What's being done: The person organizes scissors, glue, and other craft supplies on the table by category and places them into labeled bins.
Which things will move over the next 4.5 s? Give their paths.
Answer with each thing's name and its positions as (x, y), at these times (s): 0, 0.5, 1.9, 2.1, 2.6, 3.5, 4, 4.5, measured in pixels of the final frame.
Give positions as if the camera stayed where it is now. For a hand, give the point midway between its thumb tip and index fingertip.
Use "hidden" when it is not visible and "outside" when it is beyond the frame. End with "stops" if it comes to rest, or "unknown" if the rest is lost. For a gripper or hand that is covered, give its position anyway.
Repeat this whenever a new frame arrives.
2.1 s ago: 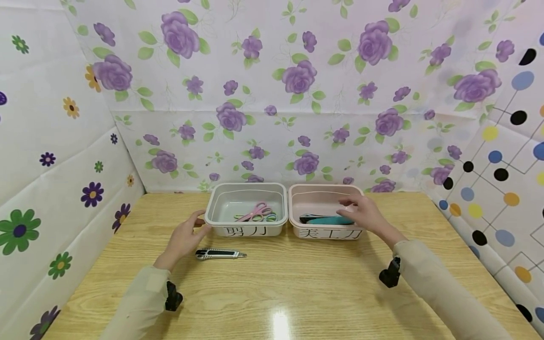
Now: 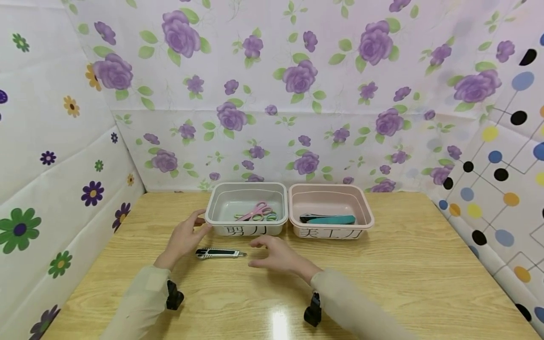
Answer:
black and white utility knife: (220, 253) (220, 253) (219, 254) (220, 254) (230, 255) (242, 258) (254, 256) (269, 250)
right hand: (247, 252) (239, 250) (225, 252) (226, 252) (233, 252) (247, 252) (258, 251) (273, 247)

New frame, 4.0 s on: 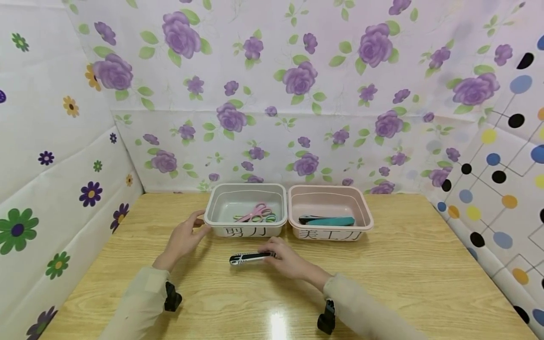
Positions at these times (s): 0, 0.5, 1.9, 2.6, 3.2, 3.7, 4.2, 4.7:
black and white utility knife: (253, 257) (269, 251) (309, 229) (328, 216) (340, 210) (339, 210) (330, 213) (328, 214)
right hand: (257, 252) (272, 248) (311, 227) (330, 216) (340, 209) (338, 209) (330, 210) (327, 211)

